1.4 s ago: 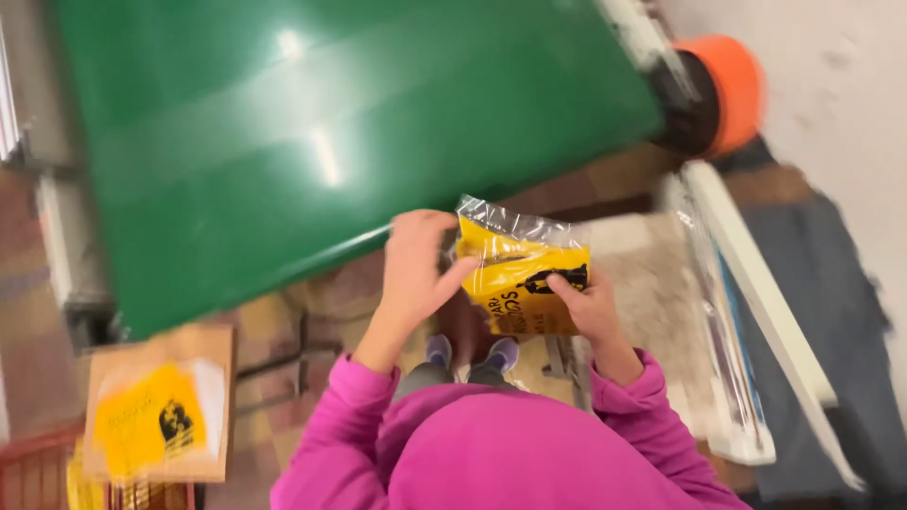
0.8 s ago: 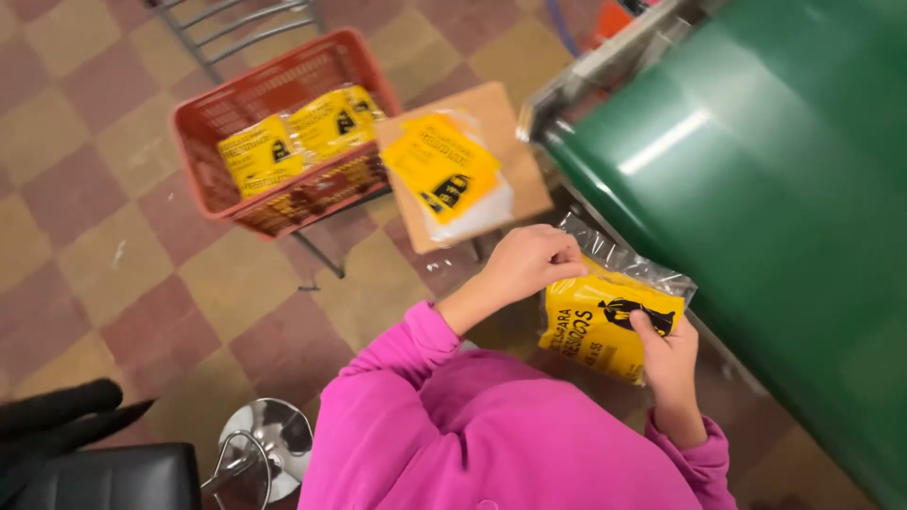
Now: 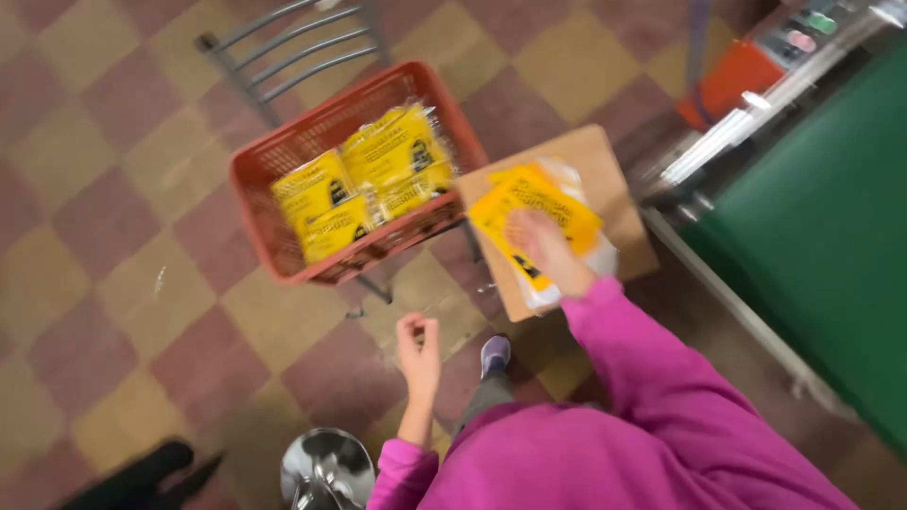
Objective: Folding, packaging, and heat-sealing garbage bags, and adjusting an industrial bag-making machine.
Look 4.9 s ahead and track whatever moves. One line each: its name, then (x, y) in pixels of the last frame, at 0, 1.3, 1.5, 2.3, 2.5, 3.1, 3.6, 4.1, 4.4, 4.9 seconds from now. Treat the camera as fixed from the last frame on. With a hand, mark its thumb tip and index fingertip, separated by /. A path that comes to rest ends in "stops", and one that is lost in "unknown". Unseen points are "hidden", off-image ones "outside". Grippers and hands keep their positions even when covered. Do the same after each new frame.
stack of black garbage bags: hidden outside outside outside outside outside outside (902, 309) outside outside
left hand: (434, 323)/(424, 317) (813, 303)/(855, 253) (814, 282)/(838, 263) (896, 189)/(893, 181) outside outside (840, 257)/(904, 206) outside/(872, 274) outside/(893, 239) outside
right hand: (524, 219)/(518, 221) outside outside outside outside outside outside (877, 349)/(859, 332) outside outside

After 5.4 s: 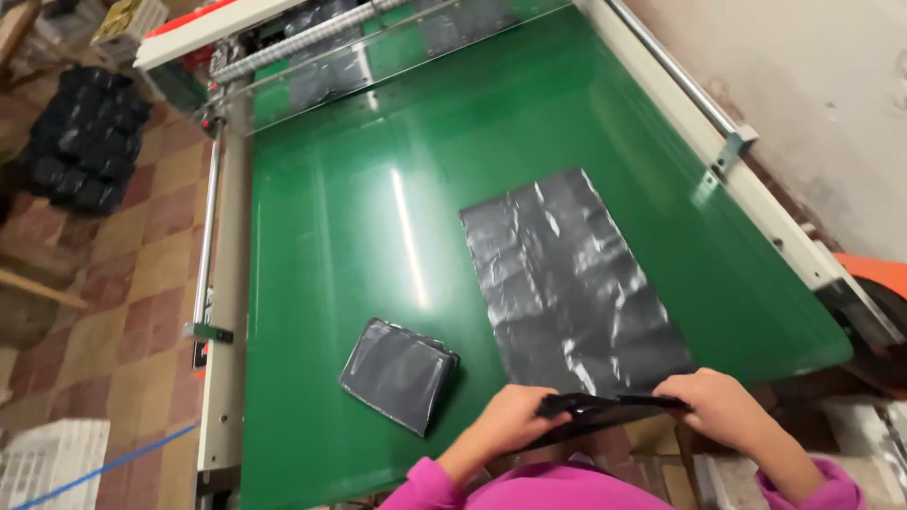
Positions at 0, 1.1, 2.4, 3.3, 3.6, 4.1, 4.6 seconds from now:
stack of black garbage bags: (570, 297) (573, 301) (547, 293) (574, 302) (578, 316) (577, 334) (608, 345)
left hand: (560, 414)/(553, 403) (361, 331)/(346, 311) (484, 304)/(477, 317) (520, 287)/(516, 262) (568, 340)/(547, 295) (564, 408)/(558, 397) (562, 315)/(545, 314)
right hand: (676, 405)/(656, 386) (623, 327)/(613, 313) (564, 221)/(565, 206) (556, 283)/(559, 260) (577, 326)/(579, 290) (572, 419)/(560, 375) (639, 368)/(632, 355)

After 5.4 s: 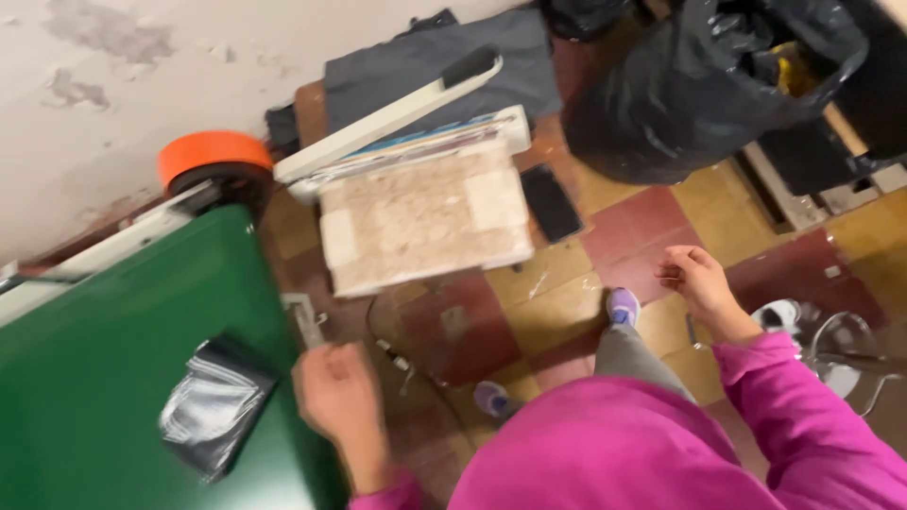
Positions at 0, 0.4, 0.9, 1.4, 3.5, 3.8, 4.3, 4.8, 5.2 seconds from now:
yellow packet of garbage bags: hidden hidden hidden hidden (407, 137) outside (580, 21) (533, 41) (547, 9)
left hand: (354, 349)/(337, 351) (647, 204)/(634, 205) (562, 52)/(535, 41) (471, 66)/(443, 84) (461, 102)/(466, 122) (527, 52)/(534, 73) (628, 28)/(633, 36) (602, 45)/(619, 50) (624, 40)/(578, 58)
right hand: (676, 254)/(669, 252) (728, 170)/(723, 169) outside/(643, 1) outside (410, 112)/(411, 113) outside (548, 7)/(540, 11) (501, 31)/(492, 32) outside

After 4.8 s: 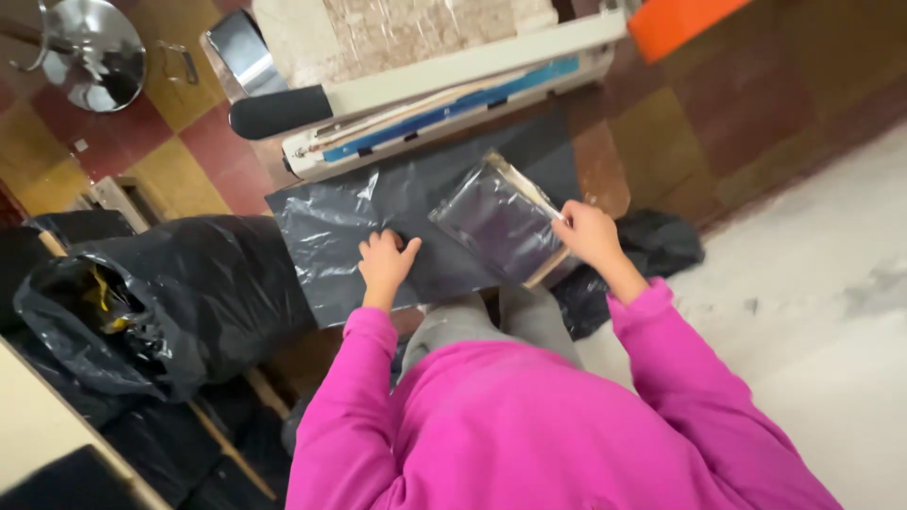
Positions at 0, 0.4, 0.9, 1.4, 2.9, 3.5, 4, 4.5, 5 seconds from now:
yellow packet of garbage bags: (506, 222) (503, 208) (506, 191) hidden hidden hidden hidden hidden hidden
left hand: (420, 245)/(399, 245) (396, 204)/(448, 191) (574, 197)/(566, 198) outside outside outside unknown
right hand: (549, 225)/(561, 226) (528, 271)/(530, 268) (664, 217)/(665, 216) outside outside unknown

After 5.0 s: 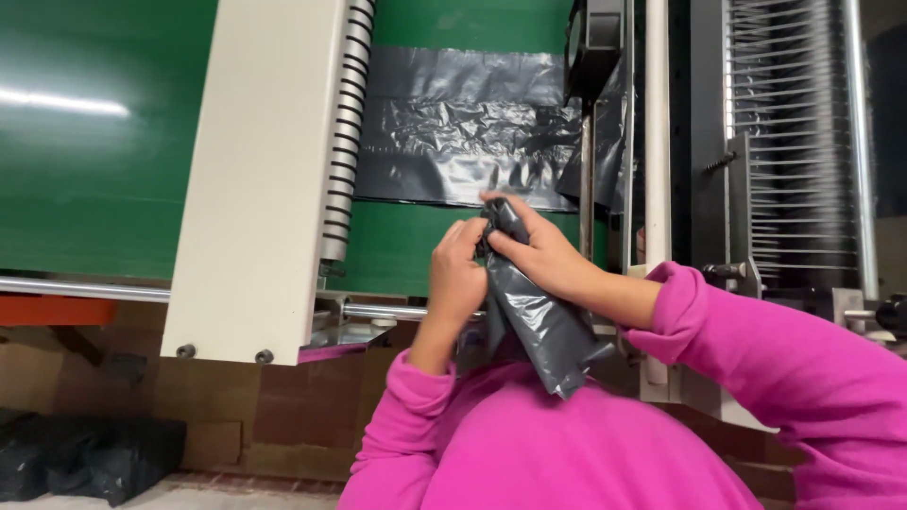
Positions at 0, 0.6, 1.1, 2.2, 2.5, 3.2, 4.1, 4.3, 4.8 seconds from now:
crumpled black garbage bag: (531, 312) (549, 336) (607, 250) (695, 205) (668, 332) (659, 320) (665, 296) (656, 273) (614, 268)
loose black garbage bag: hidden hidden hidden hidden hidden (470, 145) (473, 151) (463, 185) (441, 239)
left hand: (477, 239)/(477, 220) (569, 200)/(564, 164) (539, 169)/(534, 149) (476, 129)/(485, 132) (577, 255)/(597, 231) (483, 194)/(489, 181) (487, 169)/(487, 162) (480, 216)/(482, 213) (486, 229)/(488, 223)
right hand: (492, 236)/(486, 198) (547, 297)/(524, 255) (659, 168)/(639, 160) (793, 184)/(773, 109) (592, 235)/(584, 192) (511, 356)/(538, 341) (513, 297)/(535, 286) (514, 272)/(524, 262) (505, 295)/(510, 295)

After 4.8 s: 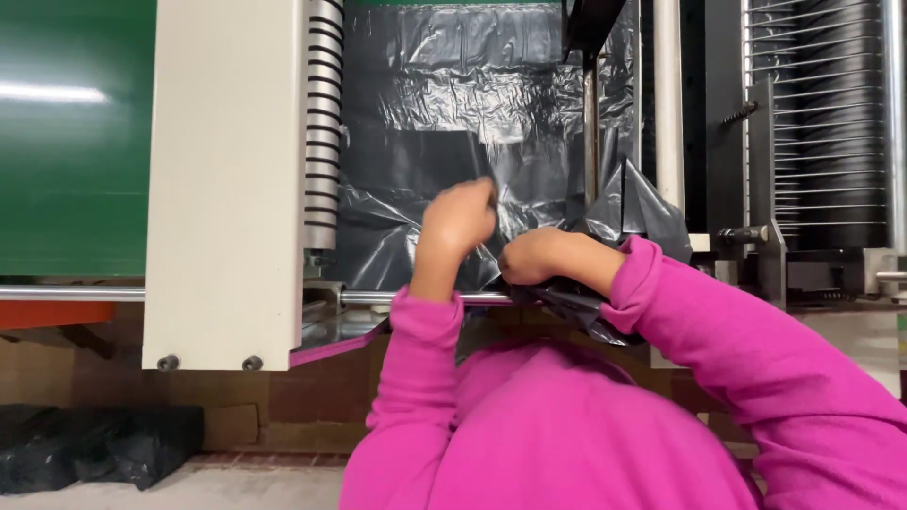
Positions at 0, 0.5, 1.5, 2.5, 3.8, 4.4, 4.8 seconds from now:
crumpled black garbage bag: (624, 241) (627, 250) (615, 258) (611, 241) (479, 183) stops
loose black garbage bag: (439, 220) (422, 225) (482, 216) (464, 273) stops
left hand: (486, 208)/(488, 200) (504, 125)/(502, 104) (417, 84)/(407, 66) (365, 84)/(349, 72) (420, 86)/(417, 84) (409, 85)/(407, 83) (433, 101)/(431, 83)
right hand: (510, 275)/(515, 274) (505, 275)/(516, 274) (494, 265)/(502, 262) (501, 222)/(504, 220) (433, 89)/(441, 86) (438, 89)/(448, 85) (439, 83)/(452, 71)

